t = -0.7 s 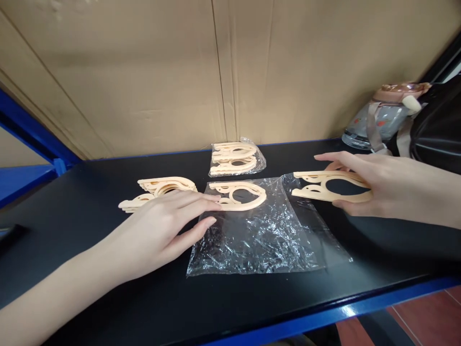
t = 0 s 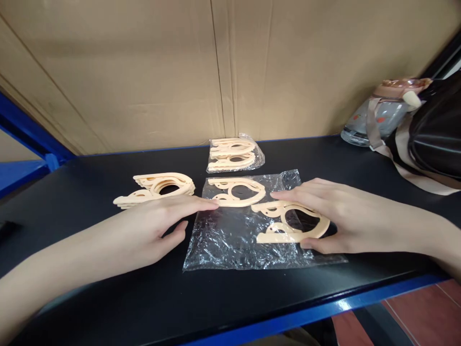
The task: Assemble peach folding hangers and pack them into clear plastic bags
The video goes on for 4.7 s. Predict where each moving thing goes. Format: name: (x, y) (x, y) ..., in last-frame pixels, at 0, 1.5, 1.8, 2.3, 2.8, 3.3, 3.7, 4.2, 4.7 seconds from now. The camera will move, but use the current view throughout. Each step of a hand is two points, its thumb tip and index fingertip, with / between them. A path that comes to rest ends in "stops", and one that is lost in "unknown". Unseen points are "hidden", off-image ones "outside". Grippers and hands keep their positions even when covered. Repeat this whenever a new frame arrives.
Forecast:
clear plastic bag: (252, 226) (259, 231) (258, 231) (257, 232) (258, 231) (261, 230) stops
peach folding hanger: (294, 222) (254, 233) (253, 234) (250, 237) (242, 233) stops
left hand: (188, 224)/(223, 207) (219, 246)/(228, 205) (215, 246)/(221, 207) (214, 246)/(219, 205) (214, 247)/(223, 207) (215, 246)/(226, 204) (211, 255)/(224, 205) (213, 247)/(226, 207) (205, 235)/(217, 191)
right hand: (309, 238)/(274, 197) (308, 245)/(272, 201) (311, 242)/(275, 198) (297, 244)/(264, 199) (281, 232)/(261, 195) (279, 232)/(264, 195) (280, 233)/(264, 194) (280, 233)/(264, 195) (286, 216)/(269, 184)

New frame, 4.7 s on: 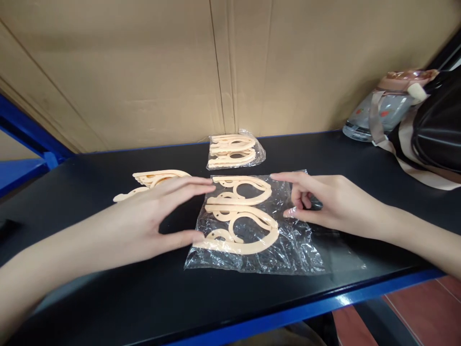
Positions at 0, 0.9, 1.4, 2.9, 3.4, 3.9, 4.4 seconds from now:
peach folding hanger: (157, 179) (160, 179) (258, 225) (304, 189) (278, 195) (257, 193) (244, 194)
left hand: (206, 232)/(218, 188) (163, 188)/(163, 163) (249, 254)/(251, 188) (229, 220)/(231, 204) (228, 221)/(234, 206) (209, 205)/(216, 202) (212, 204)/(218, 201)
right hand: (288, 213)/(271, 180) (296, 192)/(284, 163) (280, 260)/(262, 202) (313, 206)/(302, 173) (292, 216)/(282, 177) (288, 208)/(278, 169) (277, 199)/(269, 174)

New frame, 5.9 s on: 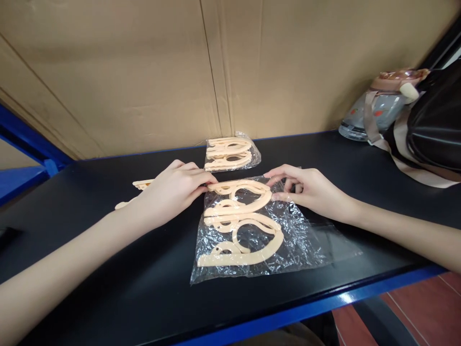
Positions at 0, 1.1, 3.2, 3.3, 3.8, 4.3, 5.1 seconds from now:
peach folding hanger: (143, 187) (143, 187) (179, 174) (196, 169) (264, 221) (340, 162) (284, 227)
left hand: (210, 184)/(214, 189) (216, 187)/(216, 184) (174, 186)/(178, 152) (193, 188)/(190, 144) (255, 237)/(263, 195) (241, 241)/(259, 211) (251, 266)/(257, 202)
right hand: (271, 198)/(264, 181) (270, 197)/(262, 182) (298, 162)/(292, 152) (299, 166)/(290, 155) (272, 258)/(259, 214) (340, 177)/(325, 143) (301, 248)/(269, 194)

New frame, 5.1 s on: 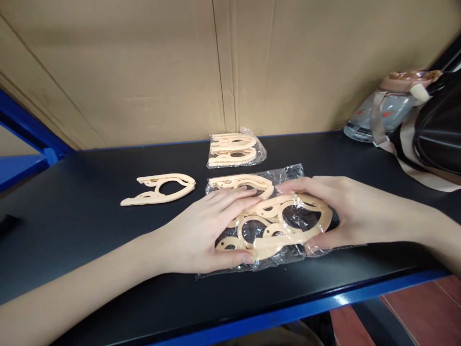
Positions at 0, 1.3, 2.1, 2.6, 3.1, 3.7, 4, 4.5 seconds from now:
peach folding hanger: (290, 224) (257, 233) (247, 235) (244, 234) stops
right hand: (305, 246)/(274, 191) (295, 243)/(264, 204) (293, 234)/(267, 201) (290, 237)/(264, 199) (289, 233)/(264, 198) (290, 245)/(264, 210) (288, 238)/(267, 221) (288, 234)/(266, 223)

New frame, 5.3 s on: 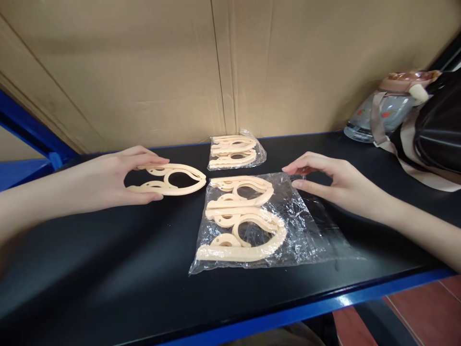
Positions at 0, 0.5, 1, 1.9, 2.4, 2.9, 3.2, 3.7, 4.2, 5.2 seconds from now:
peach folding hanger: (243, 235) (243, 235) (243, 235) (243, 235) (243, 235) (243, 235) (243, 235) (243, 235) (243, 235) (258, 243)
peach folding hanger: (170, 181) (249, 204) (259, 223) (340, 187) (308, 202) (283, 205) (259, 204) (250, 205) stops
left hand: (167, 188)/(168, 166) (231, 227)/(232, 167) (245, 242)/(251, 190) (211, 201)/(222, 176) (211, 207)/(225, 182) (213, 204)/(232, 182) (226, 216)/(239, 187) (229, 218)/(241, 194) (238, 239)/(254, 204) (277, 300)/(282, 234)
right hand: (293, 187)/(284, 175) (291, 235)/(273, 185) (274, 261)/(255, 203) (339, 195)/(314, 151) (323, 223)/(290, 168) (318, 226)/(286, 168) (293, 219)/(272, 170) (290, 203)/(274, 170) (310, 170)/(290, 170) (252, 177)/(252, 181)

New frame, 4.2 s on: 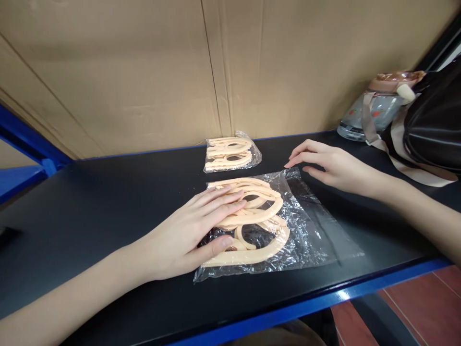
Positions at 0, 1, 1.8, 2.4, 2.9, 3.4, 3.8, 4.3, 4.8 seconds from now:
clear plastic bag: (267, 228) (258, 224) (244, 220) (246, 222) (252, 159) (236, 139) (231, 144) stops
peach folding hanger: (240, 185) (237, 189) (226, 189) (231, 192) (234, 126) hidden hidden hidden hidden
peach folding hanger: (246, 244) (256, 244) (245, 233) (248, 241) (243, 188) hidden hidden hidden hidden
peach folding hanger: (246, 208) (246, 206) (237, 212) (239, 215) (248, 153) hidden hidden hidden hidden
left hand: (235, 241)/(251, 205) (275, 299)/(279, 234) (263, 266)/(277, 242) (278, 272)/(272, 268) (315, 222)/(305, 206) (251, 148)/(255, 149) (233, 165)/(240, 159) (250, 192)/(247, 156) (238, 211)/(234, 184)
right hand: (305, 170)/(286, 171) (249, 179)/(249, 183) (244, 189)/(246, 191) (262, 202)/(272, 220) (275, 152)/(272, 143) (243, 135)/(243, 135) (234, 138)/(226, 131) (234, 129)/(228, 129) (253, 205)/(243, 186)

